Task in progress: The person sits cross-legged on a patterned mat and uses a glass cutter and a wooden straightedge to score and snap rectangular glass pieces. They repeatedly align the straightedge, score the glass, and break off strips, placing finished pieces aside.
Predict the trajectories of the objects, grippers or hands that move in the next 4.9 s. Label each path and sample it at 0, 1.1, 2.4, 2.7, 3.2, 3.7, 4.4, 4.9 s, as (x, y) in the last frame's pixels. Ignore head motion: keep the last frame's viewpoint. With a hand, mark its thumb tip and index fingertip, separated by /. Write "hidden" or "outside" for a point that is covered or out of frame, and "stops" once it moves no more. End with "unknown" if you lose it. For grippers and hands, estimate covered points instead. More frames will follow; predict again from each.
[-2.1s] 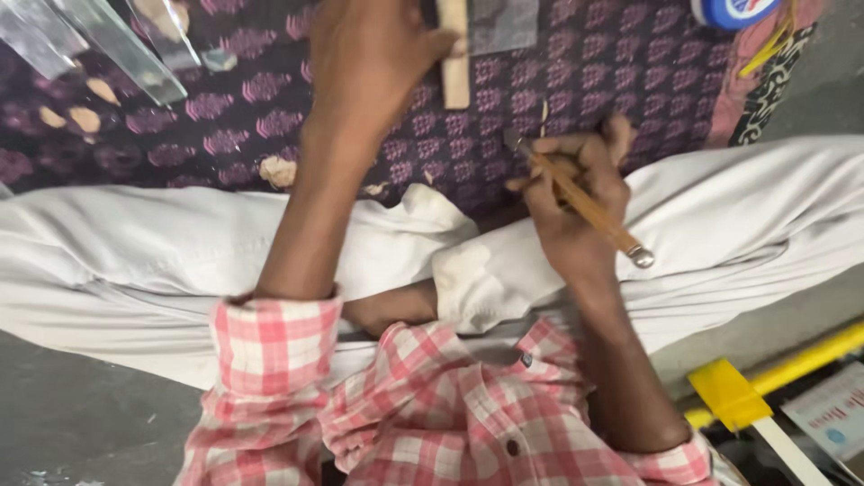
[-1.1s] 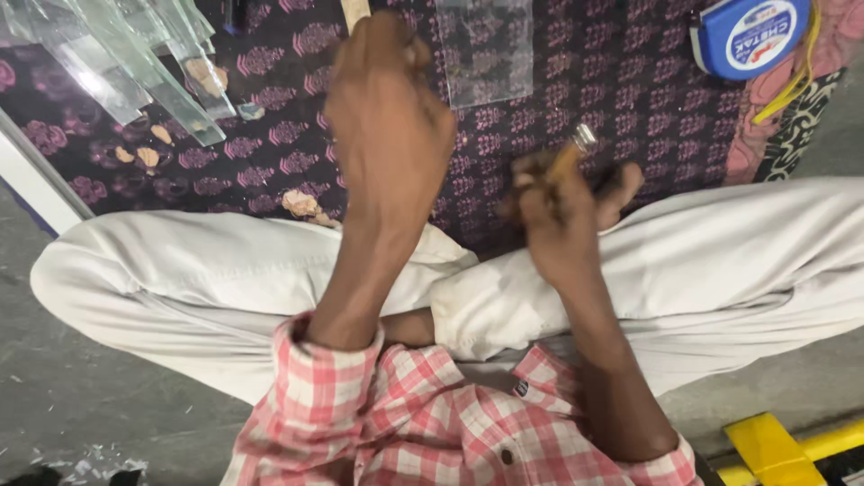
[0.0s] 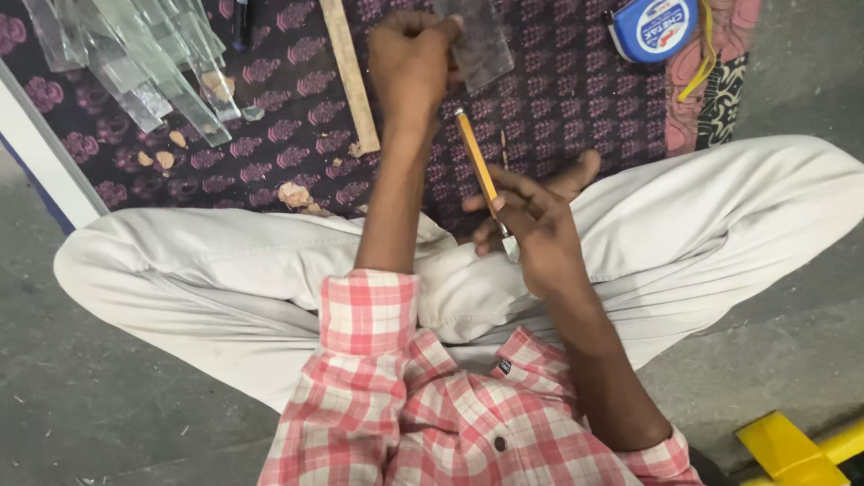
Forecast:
yellow-handled glass cutter: (482, 173) (480, 140) (498, 132) (496, 127) (487, 134) (483, 141) (487, 150) (509, 137)
rectangular clear glass piece: (478, 43) (481, 64) (512, 92) (513, 94) (507, 93) (497, 83) (468, 71) (468, 71)
wide clear glass strip: hidden hidden hidden hidden hidden (460, 88) (239, 98) hidden
left hand: (451, 23)/(446, 31) (417, 24)/(429, 43) (453, 63)/(461, 69) (456, 68)/(462, 76) (448, 64)/(455, 72) (431, 44)/(439, 55) (189, 66)/(191, 80) (371, 107)/(348, 101)
right hand: (495, 201)/(486, 172) (491, 176)/(483, 149) (508, 155)/(495, 135) (505, 154)/(492, 137) (502, 161)/(490, 134) (499, 170)/(484, 145) (501, 180)/(482, 163) (524, 178)/(508, 164)

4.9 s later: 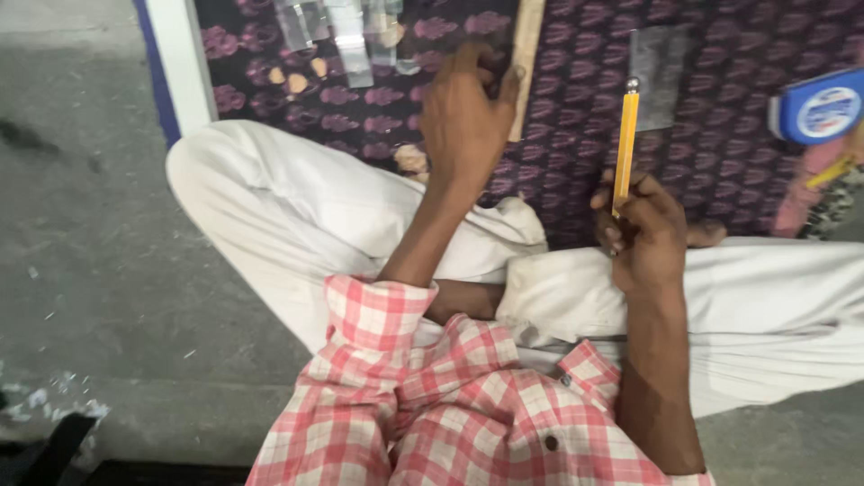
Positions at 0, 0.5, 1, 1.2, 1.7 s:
yellow-handled glass cutter: (625, 151) (692, 55) (660, 66) (683, 65) (623, 93)
wooden straightedge: (527, 57) (509, 65) (457, 78) (493, 93) (564, 96)
rectangular clear glass piece: (657, 77) (629, 71) (573, 81) (549, 77) (549, 77)
left hand: (506, 71)/(481, 56) (509, 74)/(495, 67) (463, 66)/(450, 52) (515, 92)/(489, 75) (543, 102)/(547, 93)
right hand: (625, 197)/(611, 177) (652, 82)/(682, 80) (604, 93)/(644, 89) (618, 71)/(653, 82) (568, 114)/(605, 104)

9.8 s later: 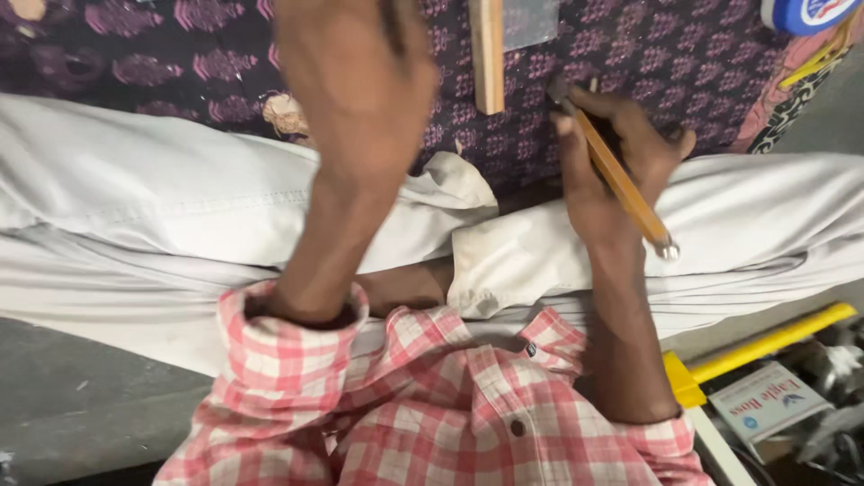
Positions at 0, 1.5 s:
yellow-handled glass cutter: (614, 173) (698, 119)
rectangular clear glass piece: (531, 22) outside
left hand: (404, 2)/outside outside
right hand: (567, 115)/(575, 97) (620, 87)/(609, 126)

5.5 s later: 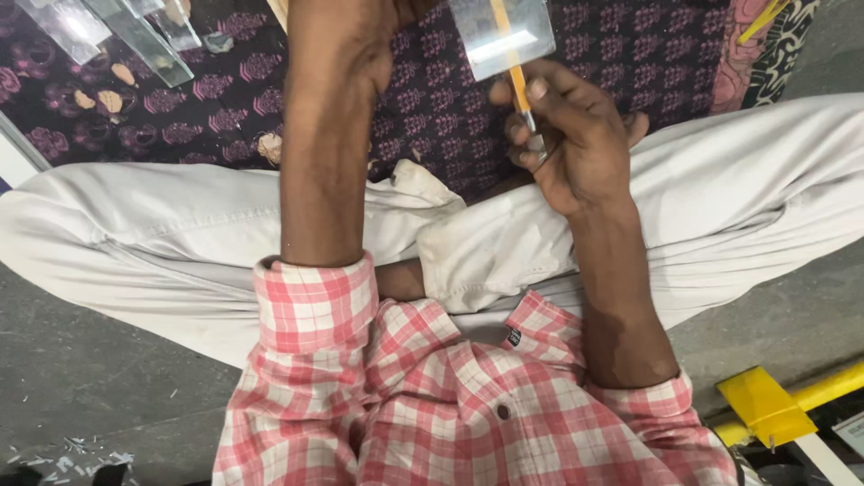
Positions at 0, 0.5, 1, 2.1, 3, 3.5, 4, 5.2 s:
yellow-handled glass cutter: (514, 68) (510, 67) (501, 56) stops
wooden straightedge: (278, 14) (278, 14) (278, 14) (278, 14) (278, 14) (278, 14) (278, 14) (260, 106)
rectangular clear glass piece: hidden hidden outside (303, 56) (71, 58) hidden hidden hidden
narrow clear glass strip: hidden hidden (441, 21) (255, 87) outside hidden hidden hidden
right hand: (540, 80)/(513, 74) (540, 97)/(515, 76) (519, 102)/(521, 70) (316, 79)/(306, 80) (27, 42)/(52, 27) (30, 35)/(49, 17) (367, 67)/(387, 70) (486, 67)/(497, 60)

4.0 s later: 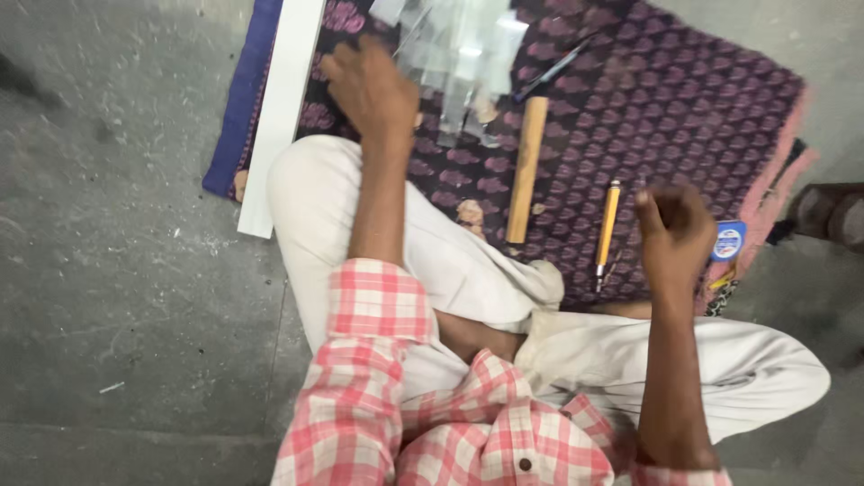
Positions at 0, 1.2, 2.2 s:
wooden straightedge: (527, 169) (599, 176) (677, 185)
left hand: (389, 65)/(372, 44) (585, 193)/(570, 164) (621, 182)/(641, 134)
right hand: (640, 197)/(649, 205) (688, 236)/(692, 236) (642, 233)/(655, 203)

